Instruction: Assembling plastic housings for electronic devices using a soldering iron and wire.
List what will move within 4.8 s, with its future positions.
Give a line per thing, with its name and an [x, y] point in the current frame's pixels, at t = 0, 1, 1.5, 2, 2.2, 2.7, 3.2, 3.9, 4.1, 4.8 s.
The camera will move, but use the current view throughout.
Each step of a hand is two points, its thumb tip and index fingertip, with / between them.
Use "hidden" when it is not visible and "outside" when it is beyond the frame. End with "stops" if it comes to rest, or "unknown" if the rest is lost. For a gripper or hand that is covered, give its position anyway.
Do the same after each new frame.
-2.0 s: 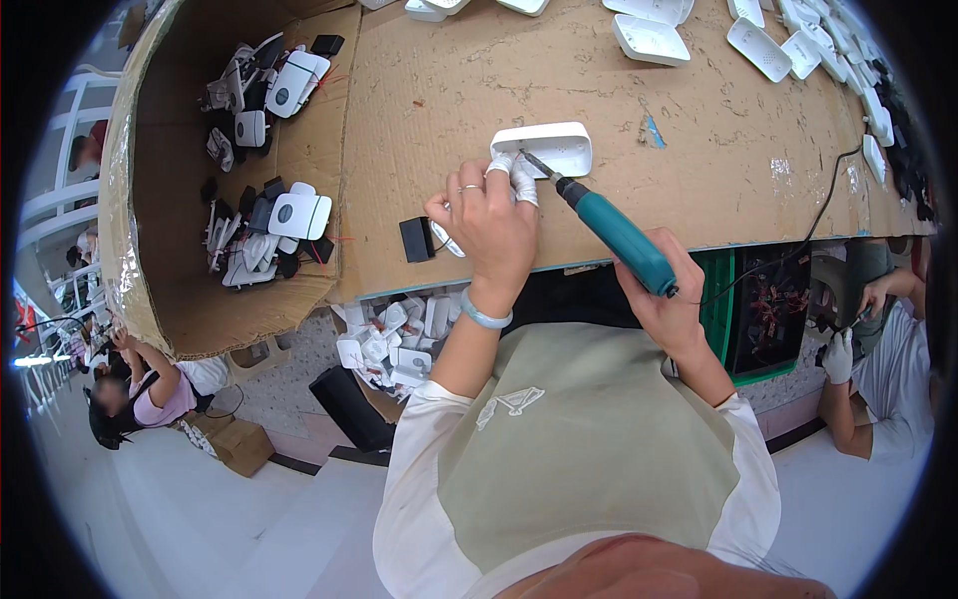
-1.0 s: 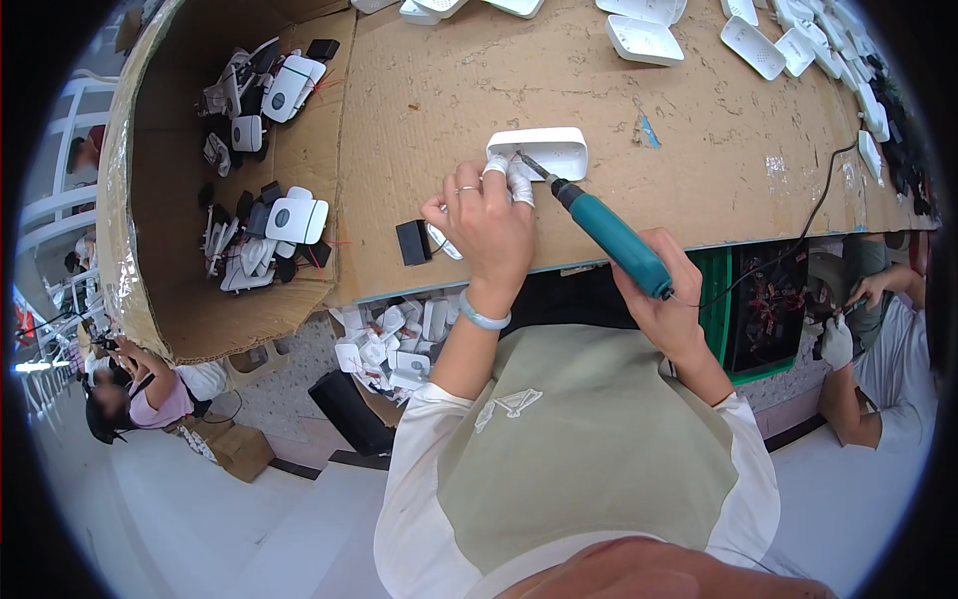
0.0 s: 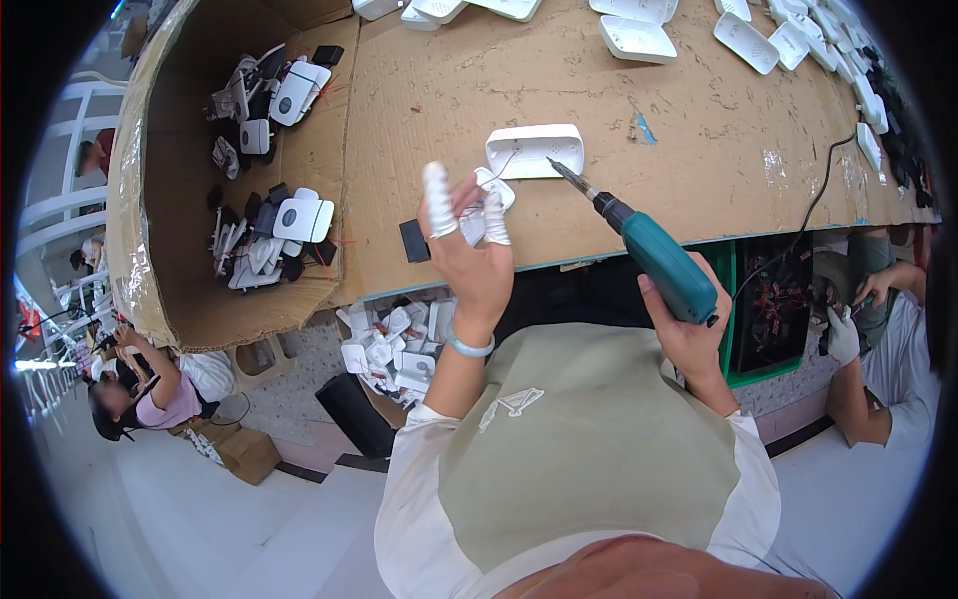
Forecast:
teal soldering gun: [660, 259] [639, 238] [620, 224] [617, 224] [617, 224] [651, 237] [742, 230] [752, 205] [764, 212] [780, 213]
white plastic housing shell: [534, 151] [535, 152] [538, 151] [538, 152] [540, 151] [545, 150] [562, 145] [359, 382] hidden hidden
white faceplate with wired black module: [479, 213] [479, 213] [479, 213] [479, 213] [479, 213] [479, 213] [462, 224] [371, 390] hidden hidden
left hand: [493, 199]/[434, 166] [509, 170]/[499, 158] stops
right hand: [644, 281]/[658, 264] [627, 260]/[642, 241] [619, 249]/[628, 227] [621, 251]/[629, 234] [623, 253]/[631, 235] [636, 260]/[651, 244] [707, 251]/[714, 229] [715, 228]/[720, 201] [721, 230]/[727, 202] [730, 227]/[739, 208]

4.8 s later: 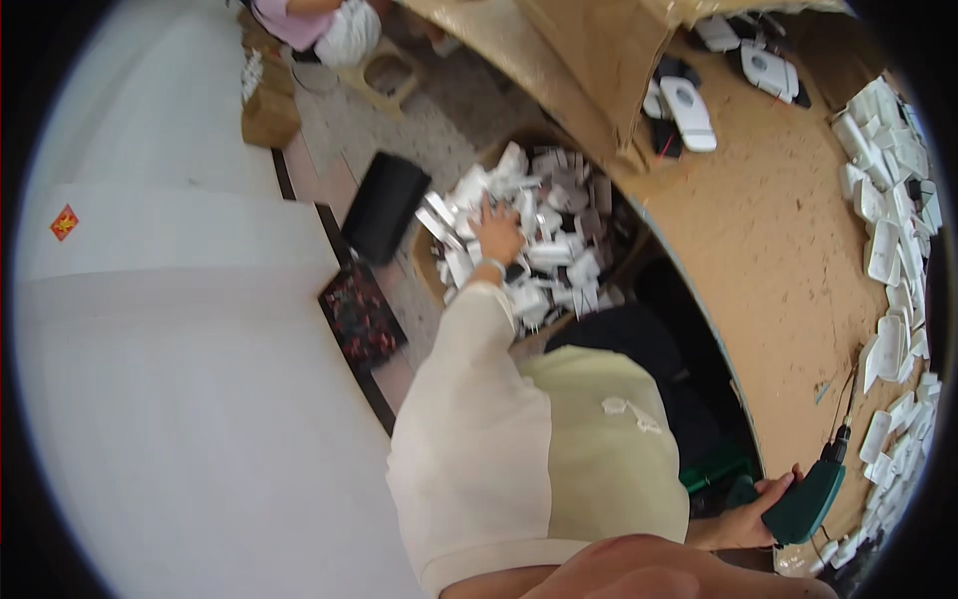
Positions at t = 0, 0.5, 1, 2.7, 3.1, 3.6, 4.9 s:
teal soldering gun: [810, 497] [813, 489] [806, 479] [787, 515] [785, 519] [779, 529] [768, 527]
white plastic housing shell: [866, 360] [866, 360] [866, 360] [866, 360] [866, 360] [866, 360] [756, 328]
left hand: [516, 234]/[516, 219] [493, 234]/[483, 224] [454, 266]/[441, 247] [895, 273]/[911, 251] [897, 247]/[910, 233] unknown
right hand: [791, 473]/[800, 471] [793, 468]/[800, 461] [781, 460]/[794, 454] [779, 492]/[788, 493] [779, 496]/[788, 497] [777, 504]/[784, 508] [757, 503]/[769, 505]

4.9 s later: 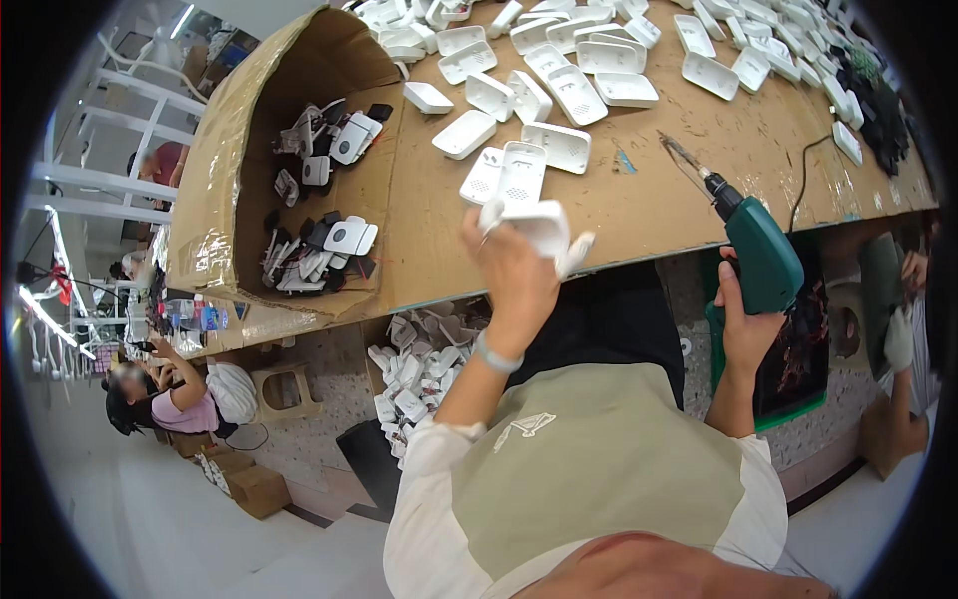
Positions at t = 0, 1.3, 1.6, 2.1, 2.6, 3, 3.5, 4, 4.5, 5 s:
teal soldering gun: [762, 250] [746, 209] [749, 219] [752, 224] [747, 222] [743, 221] [736, 215] [741, 216] [730, 222] [741, 244]
white plastic housing shell: hidden [552, 237] [552, 237] [552, 237] [552, 237] [552, 237] [552, 237] [552, 237] [552, 237] [548, 194]
white faceplate with wired black module: hidden hidden hidden hidden [389, 263] [401, 281] [409, 279] [411, 278] [425, 262] [430, 271]
white faceplate with wired black module: hidden hidden hidden [353, 175] [406, 192] stops
white plastic housing shell: hidden [526, 200] [526, 200] [526, 200] [526, 200] [526, 200] [526, 200] [526, 200] [526, 200] [512, 184]
left hand: [586, 237]/[511, 209] [529, 123]/[528, 94] [410, 107]/[398, 82] [382, 174]/[356, 170] [389, 253]/[354, 242] [401, 277]/[373, 261] [395, 295]/[371, 285] [407, 298]/[392, 276] [456, 284]/[445, 268] [550, 233]/[553, 225]
right hand: [723, 264]/[734, 246] [713, 227]/[718, 214] [716, 235]/[719, 219] [717, 242]/[724, 223] [708, 243]/[714, 221] [704, 245]/[710, 221] [698, 238]/[706, 213] [702, 239]/[709, 215] [690, 249]/[701, 218] [702, 264]/[712, 239]

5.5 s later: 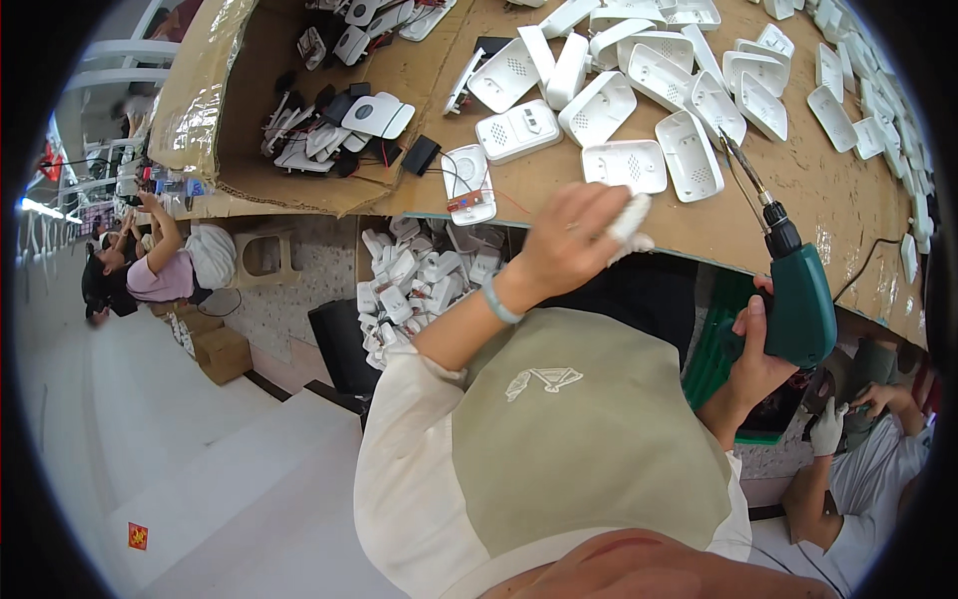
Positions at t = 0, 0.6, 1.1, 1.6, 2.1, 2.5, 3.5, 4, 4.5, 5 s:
teal soldering gun: [799, 298] [773, 295] [717, 281] [691, 280] [685, 273] [686, 272] [689, 274] [708, 298] [714, 307] [696, 281]
white faceplate with wired black module: [469, 184] [476, 183] [512, 212] [506, 218] stops
left hand: [629, 242]/[627, 212] [518, 192]/[521, 177] [579, 192]/[583, 176] [574, 208]/[582, 192] [575, 204]/[582, 190] [576, 202]/[582, 190] [588, 192]/[585, 180] [589, 195]/[585, 181] [575, 206]/[554, 170] [591, 187]/[588, 178]
right hand: [756, 296]/[776, 275] [732, 297]/[752, 274] [691, 297]/[705, 283] [675, 296]/[687, 285] [674, 291]/[686, 277] [673, 289]/[685, 278] [675, 291]/[689, 279] [683, 311]/[698, 297] [687, 317]/[700, 308] [676, 295]/[691, 284]

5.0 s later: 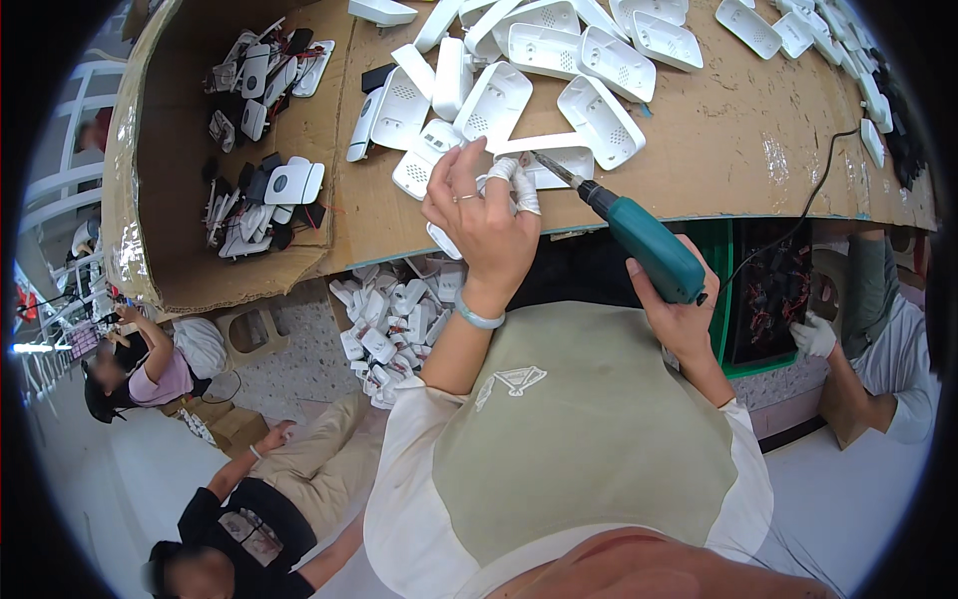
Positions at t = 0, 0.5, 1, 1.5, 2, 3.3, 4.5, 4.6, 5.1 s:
teal soldering gun: [650, 244] [638, 237] [631, 239] [643, 246] [685, 269] [706, 131] [763, 208] [764, 213] [775, 231]
white plastic housing shell: [543, 160] [544, 159] [545, 160] [545, 161] [540, 162] [467, 307] hidden hidden hidden
white faceplate with wired black module: hidden hidden hidden hidden hidden hidden [338, 192] [401, 180] [423, 165]
left hand: [514, 184]/[507, 176] [515, 190]/[507, 182] [514, 191]/[506, 188] [513, 192]/[505, 187] [515, 183]/[506, 168] [475, 306]/[476, 304] [309, 194]/[313, 183] [367, 187]/[364, 179] [568, 164]/[553, 135]
right hand: [633, 264]/[644, 249] [627, 258]/[636, 241] [626, 257]/[638, 245] [633, 264]/[644, 245] [652, 285]/[668, 266] [633, 171]/[645, 140] [717, 214]/[729, 191] [719, 219]/[733, 196] [728, 235]/[747, 212]

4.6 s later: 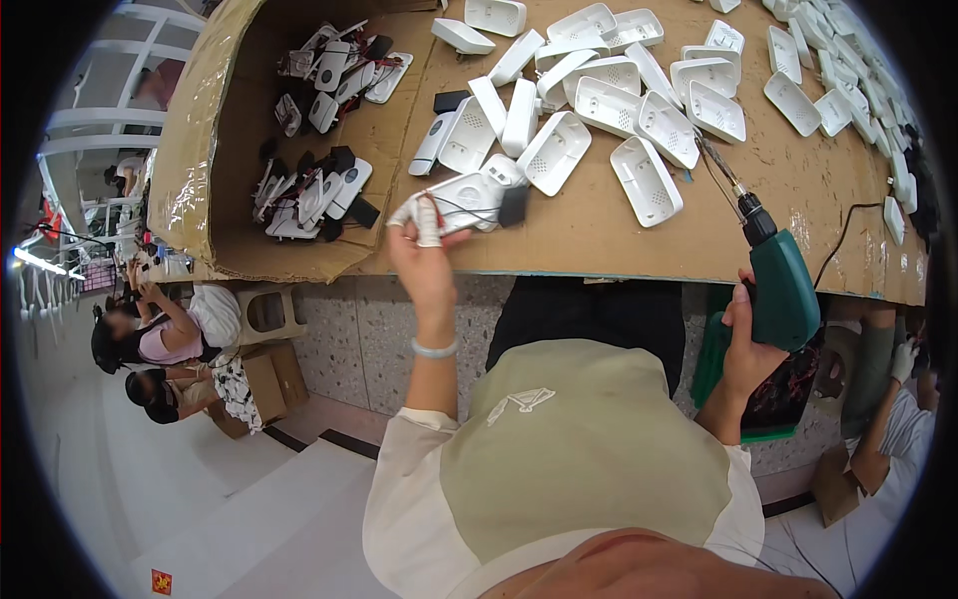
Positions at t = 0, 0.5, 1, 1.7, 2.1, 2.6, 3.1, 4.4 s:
teal soldering gun: [781, 285] [789, 302] [789, 301] [752, 305] [711, 307] [681, 286] stops
white plastic housing shell: [647, 181] [647, 181] [621, 191] stops
white faceplate with wired black module: [457, 204] [485, 196] [485, 196] [518, 201] [545, 221] hidden hidden hidden
left hand: [424, 205]/[422, 196] [614, 218]/[604, 190] [630, 237]/[620, 219] [538, 229]/[554, 203] [582, 215]/[586, 207] [576, 203]/[577, 193] stops
right hand: [740, 286]/[755, 266] [746, 301]/[766, 282] [747, 300]/[763, 281] [716, 314]/[735, 291] [688, 319]/[701, 309] [671, 302]/[686, 288] stops

